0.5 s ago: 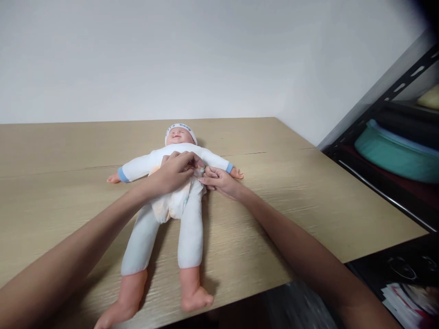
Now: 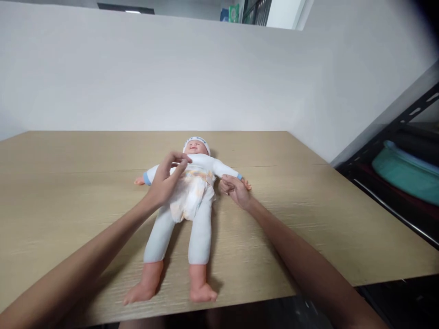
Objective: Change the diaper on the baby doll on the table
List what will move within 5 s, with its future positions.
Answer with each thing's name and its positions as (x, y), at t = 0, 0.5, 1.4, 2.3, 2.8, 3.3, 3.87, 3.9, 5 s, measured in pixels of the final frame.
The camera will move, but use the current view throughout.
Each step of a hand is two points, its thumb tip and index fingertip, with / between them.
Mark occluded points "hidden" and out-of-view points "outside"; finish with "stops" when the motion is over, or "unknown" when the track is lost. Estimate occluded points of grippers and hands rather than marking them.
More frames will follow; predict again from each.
white diaper with orange print: (190, 193) (194, 194) (185, 195) (186, 200) (186, 201) (185, 198) (188, 197) stops
left hand: (186, 163)/(189, 163) (161, 195)/(153, 196) (150, 181)/(147, 194) (144, 178)/(148, 190) (145, 178)/(148, 190) (147, 179)/(150, 189) (167, 172)/(165, 183) (168, 171)/(166, 182) (173, 178)/(175, 179)
right hand: (221, 176)/(232, 186) (219, 178)/(230, 189) (162, 180)/(170, 175) (167, 187)/(166, 197) (164, 189)/(171, 196) (184, 172)/(174, 175) (186, 170)/(176, 175) (186, 170)/(176, 175) (182, 173)/(175, 172)

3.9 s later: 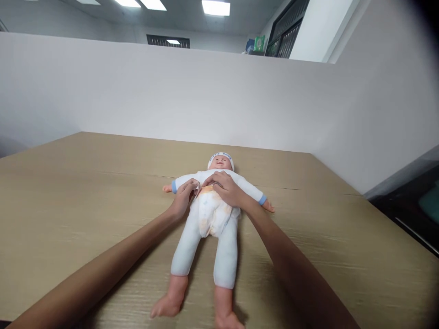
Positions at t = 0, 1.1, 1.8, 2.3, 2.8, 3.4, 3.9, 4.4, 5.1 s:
left hand: (199, 184)/(196, 194) (204, 191)/(203, 192) (205, 191)/(205, 192) (204, 191)/(205, 186) (207, 193)/(204, 186) (205, 193)/(204, 188) (206, 192)/(207, 190) (203, 250)/(202, 248) (207, 232)/(202, 233)
right hand: (214, 185)/(205, 188) (211, 186)/(204, 185) (206, 188)/(207, 187) (208, 189)/(207, 186) (207, 184)/(206, 184) (209, 188)/(205, 184) (215, 182)/(211, 178) (218, 260)/(210, 255) (217, 236)/(220, 234)

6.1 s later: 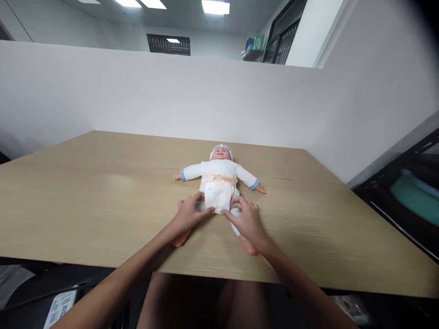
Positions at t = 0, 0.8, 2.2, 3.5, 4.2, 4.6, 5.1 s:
right hand: (224, 209)/(231, 205) (221, 208)/(227, 206) (226, 202)/(231, 202) (223, 206)/(226, 214) (221, 205)/(225, 211) (223, 202)/(223, 196) (223, 209)/(223, 206)

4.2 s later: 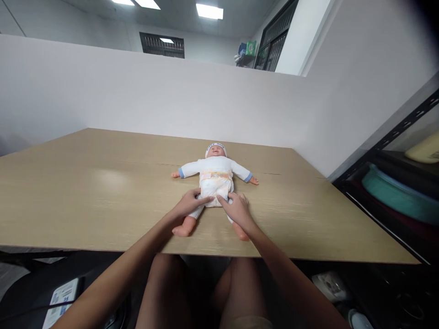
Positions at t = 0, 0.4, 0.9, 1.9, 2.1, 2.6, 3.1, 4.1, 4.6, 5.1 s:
left hand: (214, 198)/(211, 197) (211, 193)/(211, 191) (209, 202)/(213, 189) (208, 199)/(211, 195) (208, 199)/(214, 192) (209, 199)/(214, 190) (210, 204)/(212, 196) (208, 198)/(215, 192) (206, 191)/(212, 188) (206, 190)/(211, 188)
right hand: (218, 195)/(222, 201) (221, 192)/(221, 187) (220, 199)/(220, 196) (222, 201)/(222, 198) (223, 201)/(224, 199) (224, 201)/(225, 199) (220, 205)/(221, 199) (222, 199)/(223, 197) stops

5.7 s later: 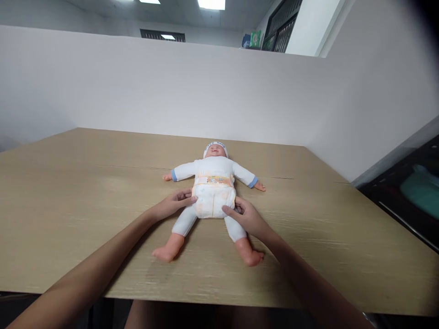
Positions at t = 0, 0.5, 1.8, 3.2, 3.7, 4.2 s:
baby doll in white outfit: (214, 186) (214, 186) (214, 184) outside outside outside
white diaper with orange print: (214, 196) (214, 196) (214, 197) outside outside outside
left hand: (198, 198)/(207, 194) (197, 197)/(204, 194) (186, 178)/(181, 169) unknown
right hand: (222, 207)/(221, 203) (225, 202)/(223, 202) (241, 181)/(245, 170) outside outside outside

